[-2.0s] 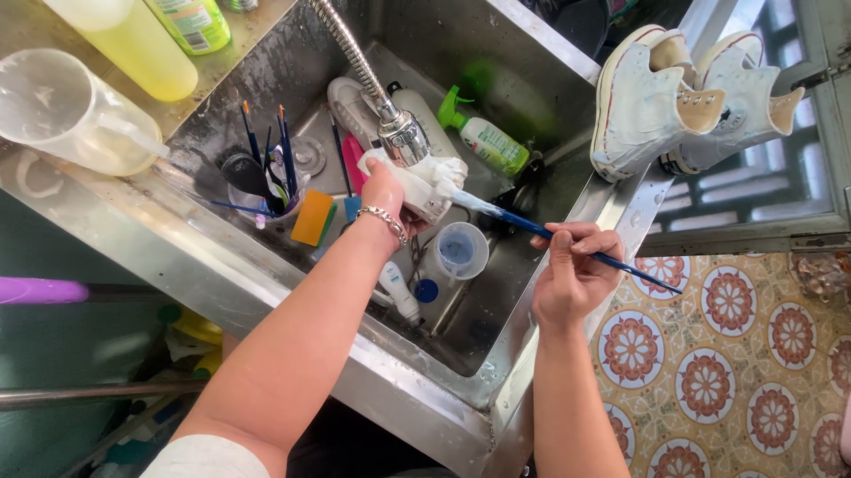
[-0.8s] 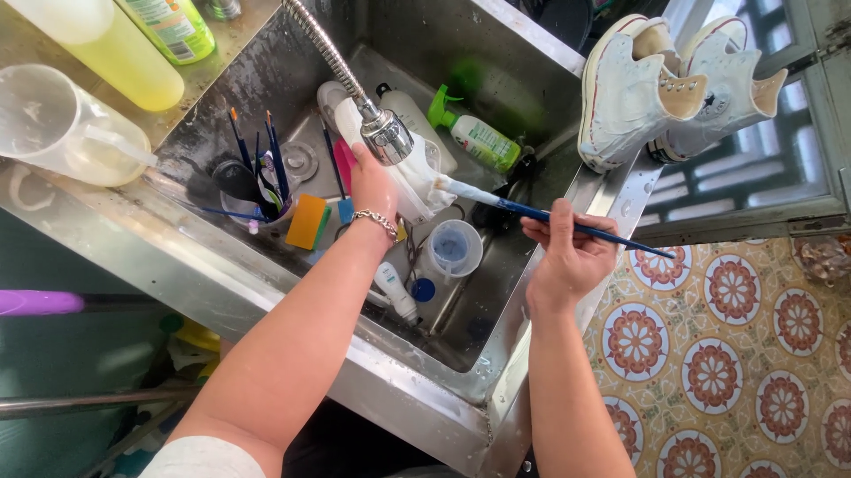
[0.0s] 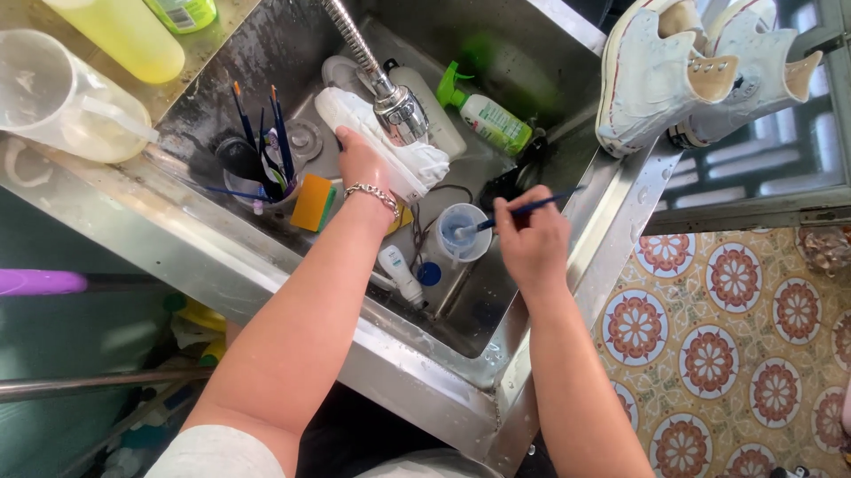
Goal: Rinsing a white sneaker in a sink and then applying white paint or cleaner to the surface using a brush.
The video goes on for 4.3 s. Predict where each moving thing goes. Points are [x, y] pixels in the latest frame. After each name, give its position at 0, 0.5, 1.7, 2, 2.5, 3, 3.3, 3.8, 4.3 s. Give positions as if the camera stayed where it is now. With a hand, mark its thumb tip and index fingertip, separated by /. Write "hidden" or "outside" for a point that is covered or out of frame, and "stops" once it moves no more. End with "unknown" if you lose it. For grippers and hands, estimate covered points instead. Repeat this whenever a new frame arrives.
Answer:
long blue paintbrush: [512, 214] [491, 204] [564, 182] [565, 186] [558, 190] [593, 207] [577, 210] [596, 205] [561, 217]
white low-top sneaker: [382, 141] [391, 146] [431, 161] [432, 161] [433, 156] [444, 134] [445, 121] [455, 122] [446, 112]
left hand: [343, 124]/[371, 144] [354, 115]/[390, 148] [395, 148]/[440, 155] [412, 148]/[447, 155] [417, 150]/[451, 160] [422, 127]/[414, 124] [421, 129]/[398, 120] [428, 130]/[405, 110] [412, 125]/[394, 100]
right hand: [505, 200]/[515, 212] [473, 202]/[483, 208] [594, 182]/[603, 194] [594, 186]/[601, 198] [588, 188]/[598, 203] [602, 189]/[613, 209] [566, 190]/[575, 211] [579, 186]/[587, 210] [553, 197]/[565, 213]

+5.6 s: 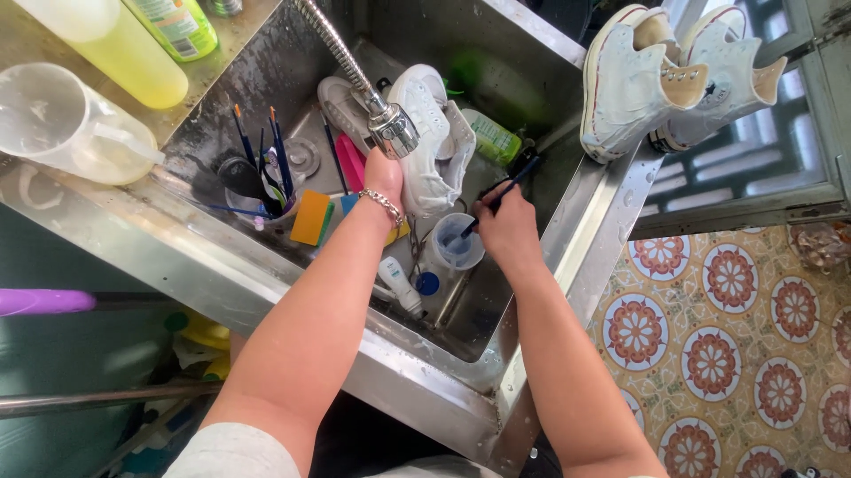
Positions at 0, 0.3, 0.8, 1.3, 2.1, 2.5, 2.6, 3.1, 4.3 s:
long blue paintbrush: [495, 202] [577, 209] [563, 188] [569, 194] [529, 207] [538, 206] [556, 198] [591, 203] [583, 206]
white low-top sneaker: [429, 141] [419, 153] [443, 164] [445, 169] [447, 155] [446, 155] [445, 159] [443, 164] [423, 185]
left hand: [400, 139]/[414, 156] [393, 144]/[428, 144] [430, 143]/[463, 175] [420, 143]/[462, 184] [412, 133]/[486, 176] [414, 131]/[486, 181] [415, 132]/[486, 183] [391, 142]/[481, 168] [408, 172]/[453, 197]
right hand: [482, 205]/[486, 208] [585, 196]/[599, 211] [580, 185]/[587, 199] [583, 191]/[589, 204] [557, 199]/[569, 208] [564, 200]/[576, 211] [578, 198]/[588, 210] [609, 198]/[617, 220] [587, 192]/[593, 203]

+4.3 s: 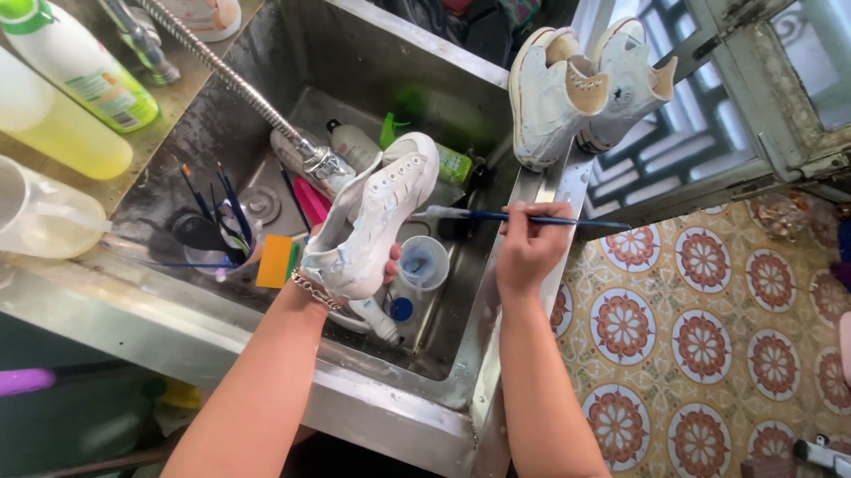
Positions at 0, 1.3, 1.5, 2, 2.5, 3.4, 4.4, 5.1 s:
long blue paintbrush: [521, 218] [520, 198] [495, 209] [514, 202] [529, 226] [491, 216] [530, 199] [541, 204]
white low-top sneaker: [372, 219] [383, 206] [383, 205] [380, 208] [383, 188] [391, 184] [407, 215] [405, 222]
left hand: [355, 209]/[404, 226] [364, 209]/[402, 237] [361, 205]/[403, 231] [367, 199]/[421, 209] [352, 187]/[375, 188] [363, 191]/[380, 183] [377, 193]/[383, 205] [383, 196]/[397, 216]
right hand: [523, 204]/[529, 214] [537, 192]/[539, 205] [523, 200]/[527, 211] [533, 203]/[538, 209] [519, 209]/[530, 224] [483, 214]/[486, 215] [544, 185]/[554, 203] [536, 187]/[545, 204]

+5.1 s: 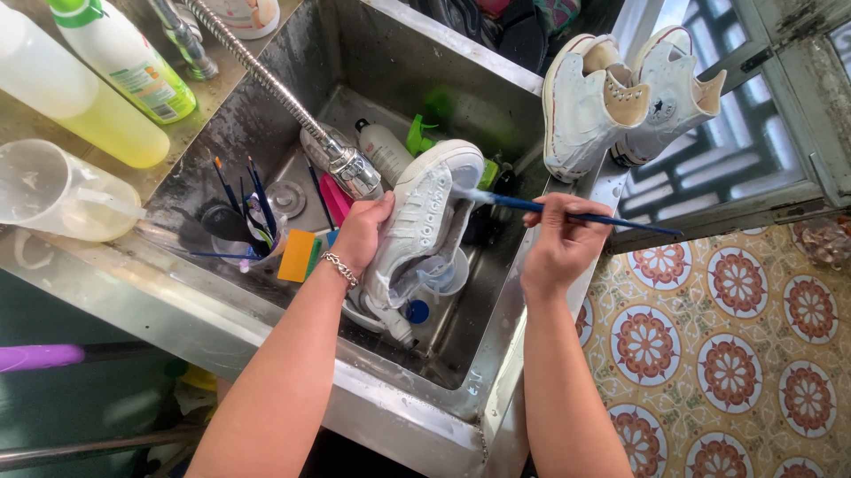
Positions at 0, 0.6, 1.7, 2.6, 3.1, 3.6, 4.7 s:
long blue paintbrush: [564, 212] [526, 241] [463, 223] [516, 218] [498, 230] [491, 257] [497, 231]
white low-top sneaker: [423, 222] [407, 197] [394, 190] [409, 200] [404, 193] stops
left hand: [403, 195]/[415, 215] [373, 196]/[380, 203] [355, 177]/[363, 193] [376, 193]/[391, 201] [370, 197]/[380, 202] [366, 200]/[371, 209] [371, 193]/[374, 209]
right hand: [559, 194]/[569, 212] [510, 221]/[520, 239] [448, 241]/[452, 240] [508, 200]/[517, 220] [478, 215]/[488, 238] [465, 231]/[477, 257] [480, 213]/[488, 238]

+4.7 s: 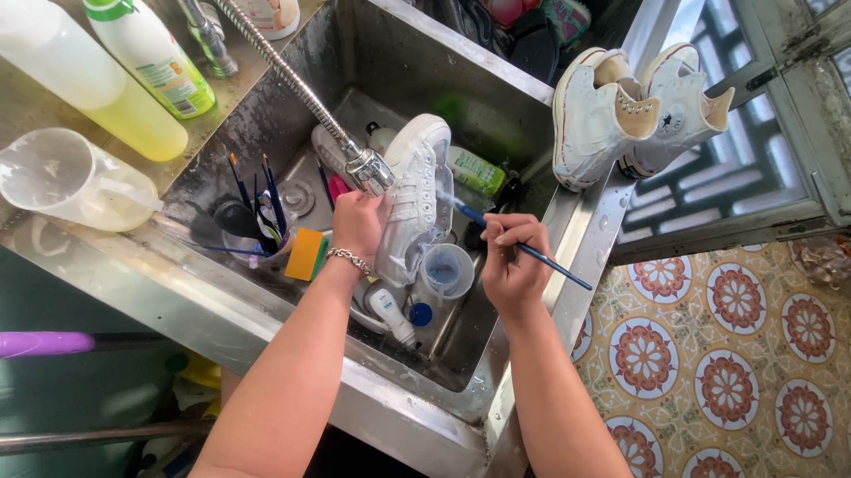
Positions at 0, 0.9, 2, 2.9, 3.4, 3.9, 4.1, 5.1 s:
long blue paintbrush: [512, 240] [526, 222] [537, 234] [550, 212] [542, 219] [538, 213] [545, 216] [524, 224]
white low-top sneaker: [414, 197] [396, 197] [400, 203] [414, 130] stops
white low-top sneaker: [330, 149] [330, 149] [330, 149] [344, 154] [345, 164] [365, 226] [367, 257] [331, 199]
left hand: [383, 198]/[385, 213] [380, 194]/[414, 209] [386, 200]/[409, 216] [366, 191]/[358, 196] [363, 194]/[345, 200] [369, 235]/[331, 228] [363, 262]/[368, 248] [351, 225]/[299, 199]
right hand: [496, 222]/[502, 247] [535, 218]/[537, 236] [553, 220]/[558, 241] [561, 209]/[567, 220] [549, 211]/[556, 222] [547, 203]/[554, 215] [548, 204]/[556, 217] [516, 210]/[526, 223]

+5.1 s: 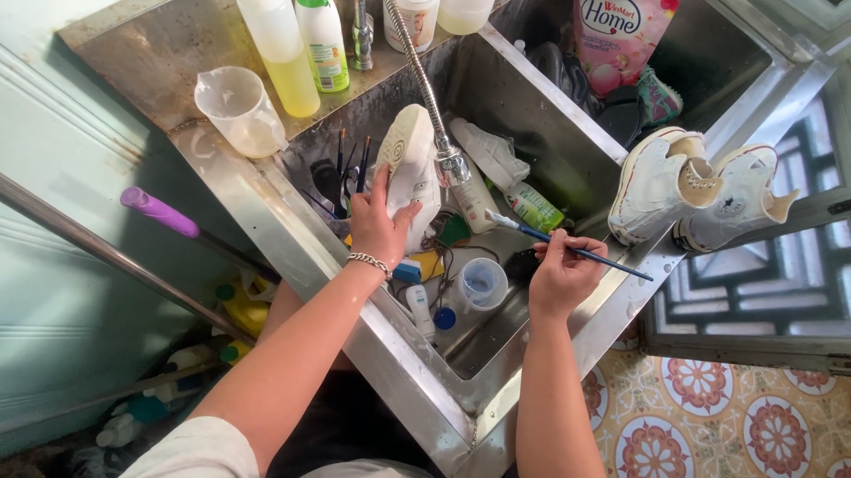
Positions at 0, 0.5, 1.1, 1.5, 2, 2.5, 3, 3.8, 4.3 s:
long blue paintbrush: [566, 246] [551, 267] [517, 250] [587, 263] [556, 239] [552, 242] [522, 250] stops
white low-top sneaker: [408, 175] [431, 183] [427, 203] [430, 206] [448, 227] [444, 214] [443, 208] [433, 198] [430, 193]
left hand: [417, 201]/[383, 168] [434, 210]/[411, 172] [408, 189]/[418, 209] [426, 201]/[422, 211] [438, 216]/[434, 210] [428, 206]/[425, 197] [425, 199]/[421, 188] [417, 191]/[409, 185] [417, 185]/[408, 182]
right hand: [563, 231]/[568, 246] [549, 251]/[549, 265] [496, 257]/[500, 260] [594, 249]/[596, 263] [565, 226]/[572, 239] [548, 231]/[552, 250] [510, 236]/[517, 258] [522, 240]/[528, 250] [519, 246]/[523, 250]

